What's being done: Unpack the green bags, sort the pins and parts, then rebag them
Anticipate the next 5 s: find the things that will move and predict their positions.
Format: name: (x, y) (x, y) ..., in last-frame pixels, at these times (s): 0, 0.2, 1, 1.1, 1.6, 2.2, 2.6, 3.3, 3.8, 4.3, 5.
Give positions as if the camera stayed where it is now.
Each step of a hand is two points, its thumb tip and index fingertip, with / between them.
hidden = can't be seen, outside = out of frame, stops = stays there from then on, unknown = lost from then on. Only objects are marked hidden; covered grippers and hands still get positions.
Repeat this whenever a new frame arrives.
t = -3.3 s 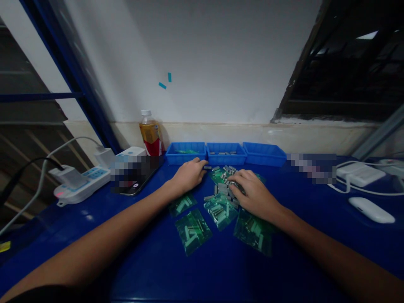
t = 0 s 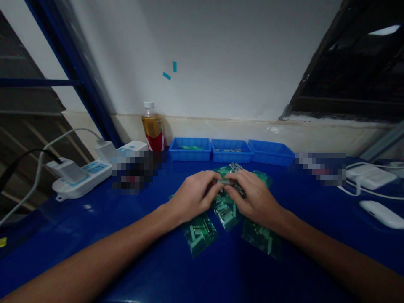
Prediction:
small metal pin: (223, 182) (223, 183) (238, 146) (235, 146) (222, 149) (223, 151) hidden hidden hidden hidden hidden
small metal pin: hidden hidden (214, 188) (215, 187) (215, 178) (214, 180) (214, 178) (221, 135) (220, 148) hidden hidden
left hand: (222, 186)/(222, 186) (222, 185)/(219, 190) (213, 189)/(213, 190) (215, 189)/(214, 189) (216, 181)/(216, 181) (214, 181)/(216, 182) (213, 180)/(215, 181) (225, 134)/(225, 134) (214, 138)/(214, 141) (223, 174)/(222, 175) (221, 195)/(222, 192)
right hand: (227, 188)/(225, 185) (227, 186)/(227, 184) (241, 146)/(239, 144) (238, 146)/(235, 143) (222, 148)/(224, 147) (223, 153)/(223, 152) (226, 143)/(221, 143) (227, 141)/(227, 139) (222, 148)/(223, 150) (226, 143)/(220, 144) (236, 186)/(232, 186)

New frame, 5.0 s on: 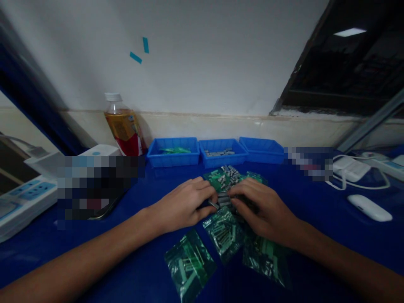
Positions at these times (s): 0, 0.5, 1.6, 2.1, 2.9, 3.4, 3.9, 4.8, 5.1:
small metal pin: (214, 204) (220, 200) (210, 151) hidden hidden hidden hidden hidden hidden
small metal pin: hidden hidden (216, 196) (215, 186) (222, 147) (221, 147) hidden hidden hidden
small metal pin: hidden hidden hidden hidden (214, 199) (214, 198) (210, 183) hidden hidden
left hand: (215, 209)/(216, 205) (213, 200)/(212, 201) (211, 199)/(211, 196) (211, 188)/(211, 189) (214, 203)/(217, 201) (213, 202)/(216, 199) (209, 186)/(209, 188) (220, 183)/(225, 180) (218, 175)/(224, 177)
right hand: (233, 200)/(228, 199) (222, 207)/(220, 203) (214, 148)/(212, 149) (219, 192)/(217, 183) (222, 148)/(225, 148) (221, 148)/(222, 145) (218, 183)/(216, 173) (226, 152)/(222, 153) (235, 182)/(232, 179)

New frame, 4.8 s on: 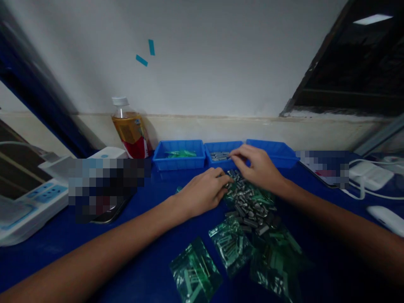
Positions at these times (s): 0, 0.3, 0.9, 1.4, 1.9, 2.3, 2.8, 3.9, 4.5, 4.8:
small metal part: hidden hidden (237, 196) (238, 198) (271, 150) hidden hidden hidden hidden hidden
small metal part: hidden hidden hidden hidden hidden (222, 187) (231, 188) (266, 147) hidden hidden
left hand: (227, 189)/(232, 186) (225, 181)/(230, 183) (238, 192)/(237, 192) (236, 195)/(233, 203) (225, 196)/(231, 188) (221, 192)/(224, 188) (229, 190)/(229, 188) (224, 190)/(225, 189) (229, 191)/(229, 190) (234, 196)/(234, 189)
right hand: (233, 156)/(229, 158) (243, 189)/(239, 186) (241, 201)/(237, 201) (241, 207)/(238, 197) (267, 151)/(268, 153) (258, 166)/(257, 164) (234, 194)/(233, 195) (264, 149)/(262, 147) (237, 202)/(234, 196) (239, 193)/(237, 194)

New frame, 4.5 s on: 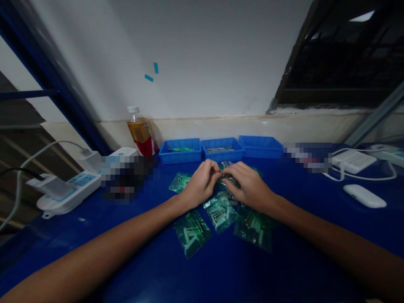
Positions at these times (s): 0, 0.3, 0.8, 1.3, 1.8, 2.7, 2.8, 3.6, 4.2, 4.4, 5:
small metal part: (221, 174) (220, 173) (223, 171) (257, 143) hidden hidden hidden hidden hidden hidden hidden
small metal part: hidden hidden hidden hidden hidden (218, 165) (219, 165) (218, 171) (255, 147) hidden hidden
left hand: (218, 174)/(218, 173) (222, 176)/(222, 171) (220, 171)/(221, 174) (218, 178)/(219, 180) (222, 181)/(223, 180) (214, 174)/(218, 168) (214, 173)/(217, 166) (216, 169)/(216, 164) (217, 179)/(218, 170) (219, 181)/(218, 178) (202, 169)/(200, 161)
right hand: (224, 181)/(222, 177) (225, 174)/(224, 175) (226, 174)/(223, 172) (254, 143)/(256, 144) (251, 150)/(255, 152) (228, 175)/(222, 174) (228, 177)/(222, 176) (219, 176)/(216, 174) (253, 147)/(255, 151) (248, 153)/(251, 154) (239, 155)/(239, 152)

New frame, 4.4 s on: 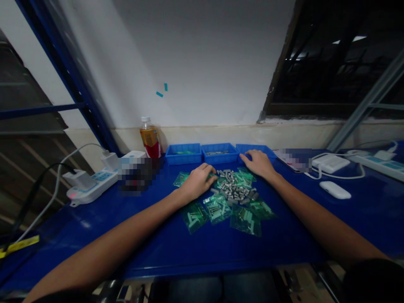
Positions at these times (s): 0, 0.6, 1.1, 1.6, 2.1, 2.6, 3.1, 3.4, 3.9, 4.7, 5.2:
green plastic bag: (217, 168) (217, 168) (209, 178) (216, 167) (211, 160) (190, 147) (187, 152) stops
small metal pin: hidden hidden hidden hidden hidden hidden hidden (213, 189) (216, 183) (221, 151) (218, 154)
left hand: (216, 178)/(216, 175) (203, 168)/(201, 162) (208, 181)/(205, 171) (209, 167)/(212, 165) (207, 154)/(208, 158) (187, 144)/(189, 142) (211, 169)/(213, 171) (210, 192)/(212, 190) (212, 181)/(212, 188) (211, 194)/(221, 193) (213, 194)/(216, 194)
right hand: (241, 155)/(245, 157) (234, 157)/(234, 155) (233, 156)/(233, 153) (220, 155)/(215, 160) (221, 163)/(213, 163) (229, 168)/(226, 164) (216, 194)/(212, 190) (217, 186)/(217, 190) (217, 183)/(217, 184) (222, 150)/(222, 150) (222, 152)/(220, 154)

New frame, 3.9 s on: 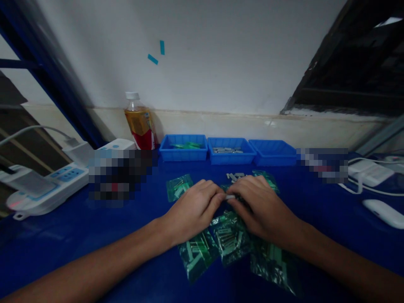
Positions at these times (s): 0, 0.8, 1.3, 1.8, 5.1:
small metal pin: (230, 197) (230, 146) (227, 149) hidden hidden
small metal pin: hidden (230, 213) (228, 212) (223, 186) (239, 147)
left hand: (224, 195)/(223, 203) (222, 212)/(236, 211) (224, 212)/(228, 210) (220, 185)/(221, 191) unknown
right hand: (232, 198)/(230, 197) (233, 145)/(232, 145) (232, 148)/(230, 149) (233, 160)/(230, 155) (244, 149)/(242, 151)

